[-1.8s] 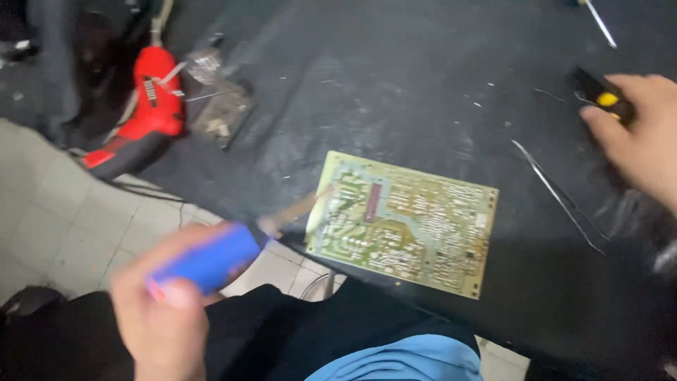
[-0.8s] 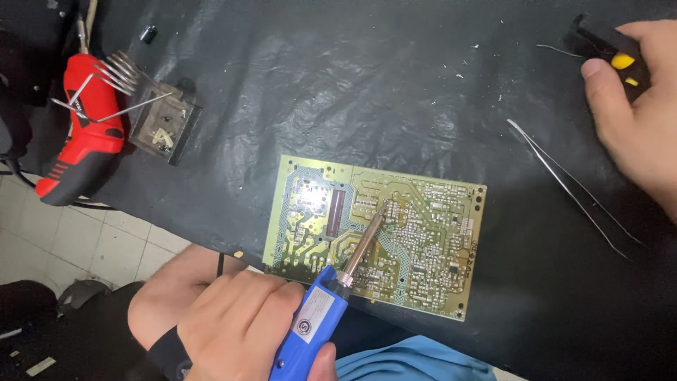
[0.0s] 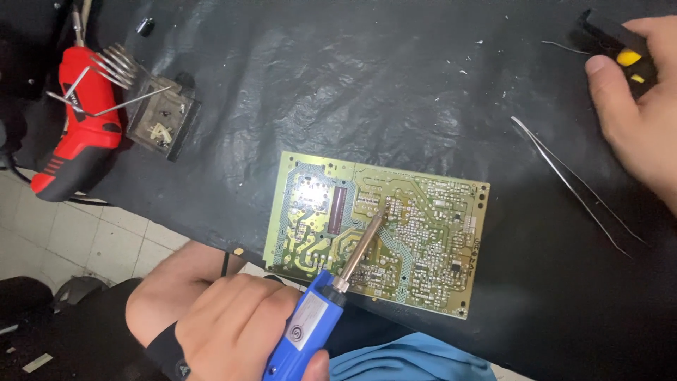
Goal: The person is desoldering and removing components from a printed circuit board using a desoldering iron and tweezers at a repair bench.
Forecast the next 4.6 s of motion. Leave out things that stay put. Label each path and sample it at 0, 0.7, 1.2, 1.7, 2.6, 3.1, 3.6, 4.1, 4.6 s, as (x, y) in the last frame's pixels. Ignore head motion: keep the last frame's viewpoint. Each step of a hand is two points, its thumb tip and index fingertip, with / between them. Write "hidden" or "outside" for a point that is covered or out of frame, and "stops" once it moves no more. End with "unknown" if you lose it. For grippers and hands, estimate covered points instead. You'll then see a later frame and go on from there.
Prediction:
blue soldering iron: (312, 317) (336, 316) (315, 320) (317, 319) (332, 326) (335, 323) (315, 333) (316, 329) (306, 336)
left hand: (322, 343)/(305, 304) (353, 339)/(328, 302) (328, 344)/(310, 305) (331, 341)/(313, 305) (344, 348)/(325, 314) (348, 344)/(329, 312) (330, 355)/(307, 320) (331, 344)/(312, 311) (326, 360)/(305, 325)

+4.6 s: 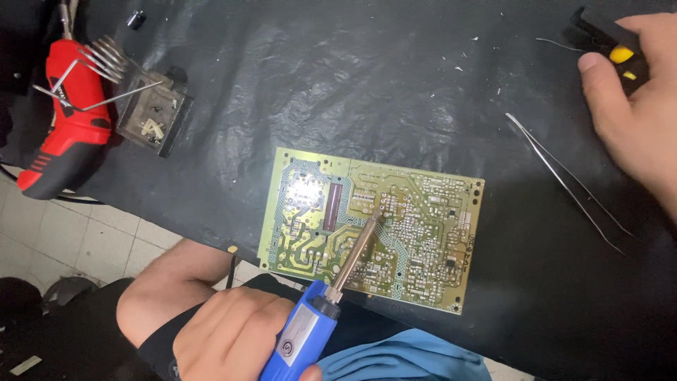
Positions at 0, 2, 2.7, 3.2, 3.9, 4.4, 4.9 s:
blue soldering iron: (304, 331) (29, 135) outside stops
printed circuit board: (371, 230) (371, 230) (371, 230) (378, 140) (384, 90) (383, 81) (376, 96)
curved metal tweezers: (565, 180) (565, 180) (565, 180) (565, 180) (549, 165) (575, 131) (436, 2)
left hand: (324, 355)/(302, 320) (67, 147)/(35, 128) (264, 264)/(249, 247) (212, 128)/(219, 124) (236, 44)/(239, 35) (284, 33)/(290, 41) (428, 98)/(422, 88)
right hand: (591, 57)/(612, 27) (559, 190)/(584, 110) (442, 300)/(470, 294) (548, 154)/(560, 172) (569, 186)/(558, 173) (576, 124)/(544, 96) (454, 57)/outside

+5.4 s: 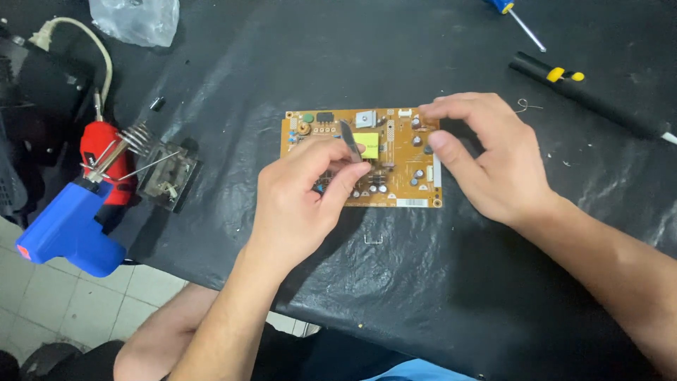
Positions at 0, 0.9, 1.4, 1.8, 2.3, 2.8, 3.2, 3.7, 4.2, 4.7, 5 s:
curved metal tweezers: (354, 150) (322, 245) (300, 239) (283, 55) (270, 83) (337, 246) (278, 158) (269, 32) (252, 33) (350, 154) (347, 144)
small U-shaped metal jumper: hidden (361, 247) (326, 137) (302, 63) stops
small U-shaped metal jumper: (373, 240) (373, 240) (373, 240) (373, 240) (373, 240) (373, 240) (339, 154) (303, 61) stops
left hand: (363, 165)/(354, 165) (338, 246)/(324, 262) (320, 224)/(318, 219) (285, 63)/(281, 60) (282, 86)/(278, 76) (350, 255)/(347, 242) (308, 160)/(304, 164) (276, 41)/(278, 36) (272, 48)/(269, 34) (362, 173)/(354, 174) (361, 164)/(351, 173)

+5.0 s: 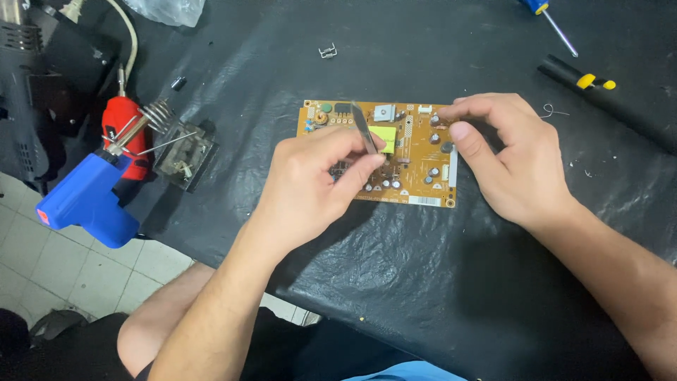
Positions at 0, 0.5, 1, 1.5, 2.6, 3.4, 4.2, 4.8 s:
printed circuit board: (381, 152) (381, 152) (381, 152) (381, 152) (378, 161) (374, 230) (367, 244) (367, 244)
curved metal tweezers: (366, 134) outside (317, 24) (239, 45) (257, 168) (288, 225) (328, 348) (415, 289)
small U-shaped metal jumper: hidden (319, 25) (327, 44) stops
left hand: (378, 155)/(367, 164) (301, 10)/(301, 18) (318, 38)/(321, 27) (262, 68)/(266, 57) (262, 169)/(281, 177) (285, 231)/(300, 246) (343, 366)/(320, 352) (336, 356)/(329, 328)
right hand: (458, 126)/(449, 114) (460, 126)/(449, 115) (461, 125)/(450, 113) (465, 118)/(457, 104) (502, 110)/(492, 106) (445, 183)/(464, 216) (377, 362)/(373, 329) (421, 269)/(417, 259)

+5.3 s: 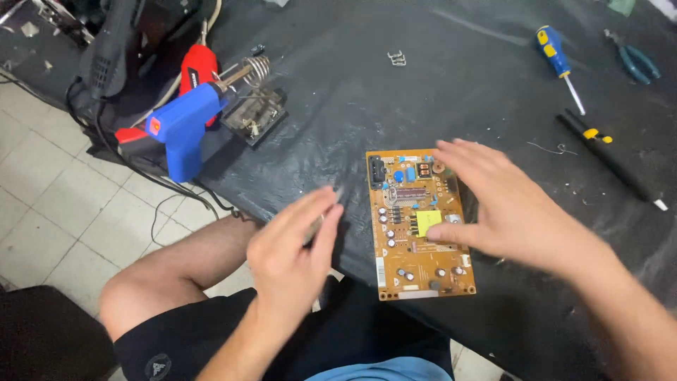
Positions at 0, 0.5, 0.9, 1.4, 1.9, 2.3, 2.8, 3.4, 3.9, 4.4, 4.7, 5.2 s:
blue soldering iron: (185, 114) (185, 114) (185, 114) (185, 114) (185, 114) (185, 114) (185, 114) (185, 114) (185, 114) (185, 114) (186, 116) (276, 272)
printed circuit board: (419, 223) (438, 190) (461, 123) (417, 135) (433, 128) (451, 234) (440, 240) stops
curved metal tweezers: (317, 223) (296, 249) (294, 251) (286, 240) (276, 249) (252, 254) (255, 251) (357, 138) (357, 113) (346, 123) stops
black and yellow desoldering pump: (609, 158) (609, 158) (609, 158) (609, 158) (609, 158) (609, 158) (609, 158) (603, 143) outside (655, 166) (637, 180) (663, 168)
left hand: (335, 214)/(333, 203) (291, 248)/(295, 240) (286, 249)/(292, 242) (267, 239)/(287, 237) (252, 245)/(274, 241) (224, 252)/(248, 247) (239, 245)/(260, 241) (354, 158)/(372, 152) (361, 139)/(365, 124) (188, 210)/(181, 206) (211, 124)/(197, 110) (262, 294)/(279, 268)
right hand: (431, 241)/(431, 162) (450, 229)/(453, 117) (481, 225)/(550, 179) (419, 115)/(432, 61) (441, 104)/(457, 61) (470, 273)/(547, 264) (432, 318)/(436, 323) (587, 154)/(600, 144) (646, 137)/(674, 126) (651, 143)/(637, 137) (668, 145)/(644, 141) (663, 164)/(625, 173)

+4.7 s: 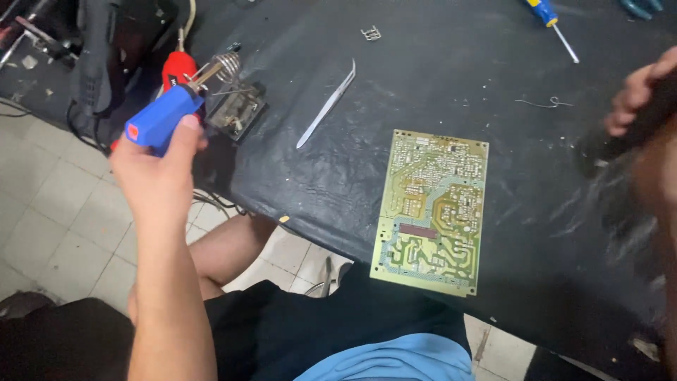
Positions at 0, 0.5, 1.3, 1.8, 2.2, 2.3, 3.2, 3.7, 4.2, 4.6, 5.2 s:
blue soldering iron: (165, 116) (256, 253) (313, 258) (335, 248) (338, 244) (337, 246) (333, 243) (339, 250) stops
black and yellow desoldering pump: (640, 122) (641, 99) (565, 98) (569, 100) (561, 110) (560, 111) (544, 129) stops
thin curled solder wire: (546, 103) (546, 103) (546, 103) (546, 103) (546, 103) (546, 103) (552, 102) (501, 138) (424, 192) stops
left hand: (192, 122)/(178, 110) (241, 274)/(269, 252) (299, 268)/(312, 267) (332, 252)/(330, 260) (335, 250)/(333, 260) (337, 250)/(334, 259) (334, 246)/(330, 256) (344, 260)/(332, 256) stops
right hand: outside/(656, 80) (665, 99)/(627, 117) (609, 117)/(612, 91) (623, 120)/(615, 101) unknown

